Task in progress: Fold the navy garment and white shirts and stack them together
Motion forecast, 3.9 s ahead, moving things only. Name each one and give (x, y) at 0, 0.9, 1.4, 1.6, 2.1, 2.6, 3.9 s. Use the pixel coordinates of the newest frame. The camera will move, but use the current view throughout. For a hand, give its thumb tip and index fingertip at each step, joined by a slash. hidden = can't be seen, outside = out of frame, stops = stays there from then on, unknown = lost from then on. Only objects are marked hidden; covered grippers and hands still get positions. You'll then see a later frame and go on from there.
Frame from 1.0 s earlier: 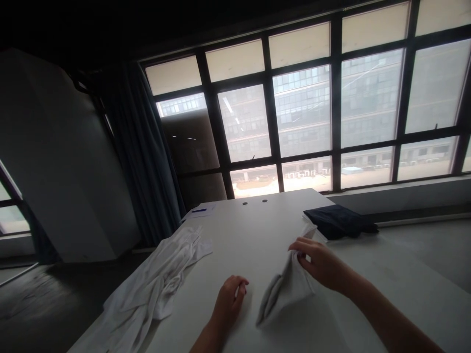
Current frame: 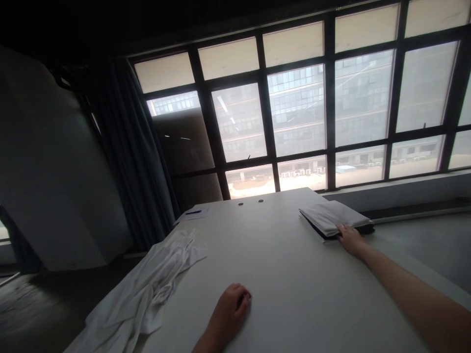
white long-sleeved shirt: (153, 279) (153, 279) (153, 279) (152, 284) (164, 278) (225, 283) (235, 282)
left hand: (246, 296)/(250, 302) (245, 301)/(250, 303) (180, 269)/(180, 266) (157, 282)/(152, 283) (178, 260)/(180, 260) (261, 347)/(262, 291) (190, 265)/(193, 271)

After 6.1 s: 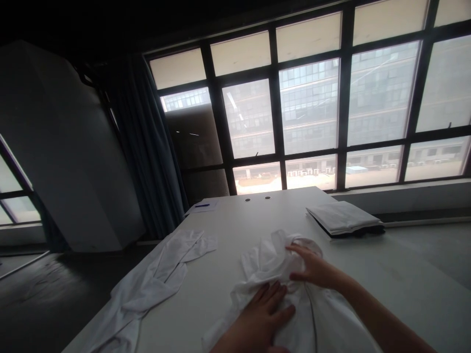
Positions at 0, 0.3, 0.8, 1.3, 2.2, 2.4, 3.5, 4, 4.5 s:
white long-sleeved shirt: (283, 289) (274, 290) (260, 291) (276, 285) (267, 290) (265, 285) (273, 291) (273, 289) (263, 282)
left hand: outside/(296, 309) (267, 305)/(266, 276) (235, 270)/(236, 264) (279, 333)/(271, 323) (239, 267)/(236, 279) (232, 261)/(228, 273) (233, 294)/(240, 283) (220, 308)/(217, 308) (209, 265)/(211, 261)
right hand: (293, 276)/(289, 247) (286, 296)/(276, 269) outside (309, 269)/(301, 271) (265, 343)/(256, 328) (277, 314)/(267, 307) (288, 274)/(283, 268) (284, 302)/(273, 299) (299, 270)/(292, 274)

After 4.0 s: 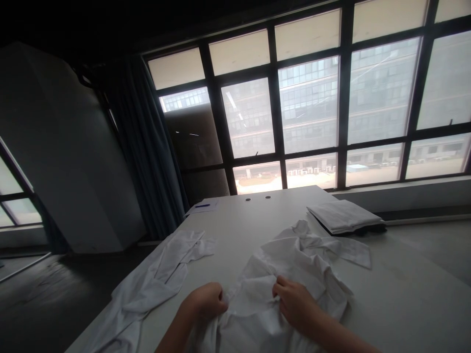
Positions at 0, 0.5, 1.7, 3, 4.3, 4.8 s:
white long-sleeved shirt: (274, 289) (264, 282) (266, 305) (286, 310) (263, 297) (280, 282)
left hand: (221, 308)/(218, 308) (209, 265)/(212, 262) (255, 298)/(257, 276) (260, 302)/(257, 279) (226, 257)/(222, 273) (227, 267)/(223, 259)
right hand: (286, 302)/(274, 299) (300, 270)/(293, 274) (294, 350)/outside (330, 286)/(326, 280) (301, 275)/(305, 274) (321, 235)/(327, 235)

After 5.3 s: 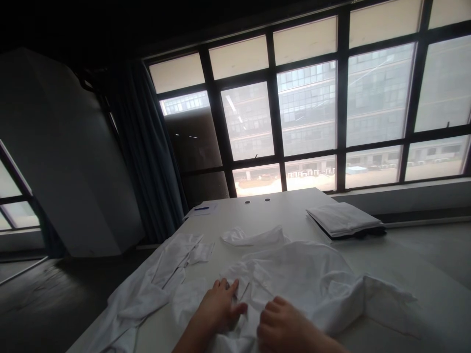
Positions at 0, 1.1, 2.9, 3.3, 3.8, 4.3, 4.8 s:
white long-sleeved shirt: (283, 284) (268, 274) (265, 255) (265, 259) (271, 273) (271, 269) (267, 267)
left hand: (241, 305)/(238, 280) (234, 286)/(242, 266) (265, 327)/(264, 297) (235, 268)/(238, 278) (229, 280)/(225, 285) (247, 321)/(255, 303) (251, 303)/(253, 302)
right hand: (259, 336)/(262, 331) (296, 273)/(289, 279) (337, 263)/(328, 241) (331, 264)/(328, 267) (336, 269)/(334, 261) (335, 240)/(333, 238) (321, 276)/(314, 261)

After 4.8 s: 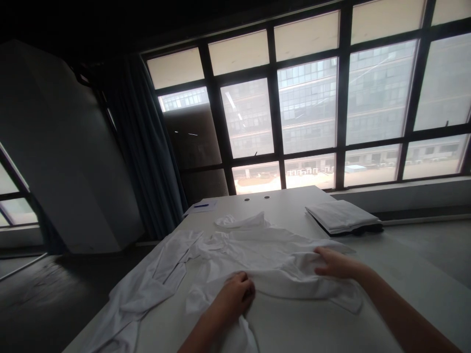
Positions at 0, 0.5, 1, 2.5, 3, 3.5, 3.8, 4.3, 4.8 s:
white long-sleeved shirt: (266, 263) (259, 257) (258, 257) (271, 280) (271, 278) (273, 281) (283, 286) (285, 284) (271, 280)
left hand: (251, 297)/(253, 296) (237, 271)/(240, 276) (244, 274)/(238, 283) (252, 347)/(251, 343) (258, 320)/(258, 276) (274, 334)/(263, 292) outside (244, 285)/(240, 265) (229, 278)/(221, 262)
right hand: (319, 271)/(312, 256) (300, 328)/(296, 310) (298, 263)/(297, 260) (325, 242)/(326, 243) (316, 255)/(322, 247) (341, 265)/(334, 261) (354, 267)/(353, 264) (351, 244)/(352, 243) unknown

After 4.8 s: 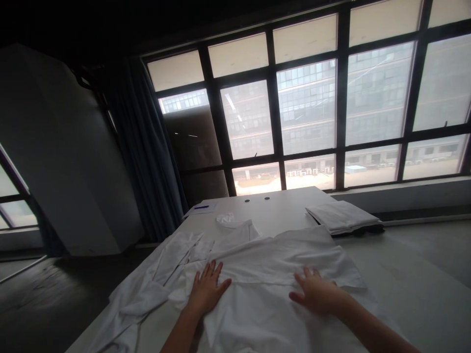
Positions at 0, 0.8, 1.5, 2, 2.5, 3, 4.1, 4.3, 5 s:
left hand: (229, 280)/(220, 264) (249, 290)/(247, 268) (240, 305)/(232, 278) (219, 302)/(218, 280) (251, 290)/(257, 275) (223, 298)/(220, 275) (229, 298)/(229, 274) unknown

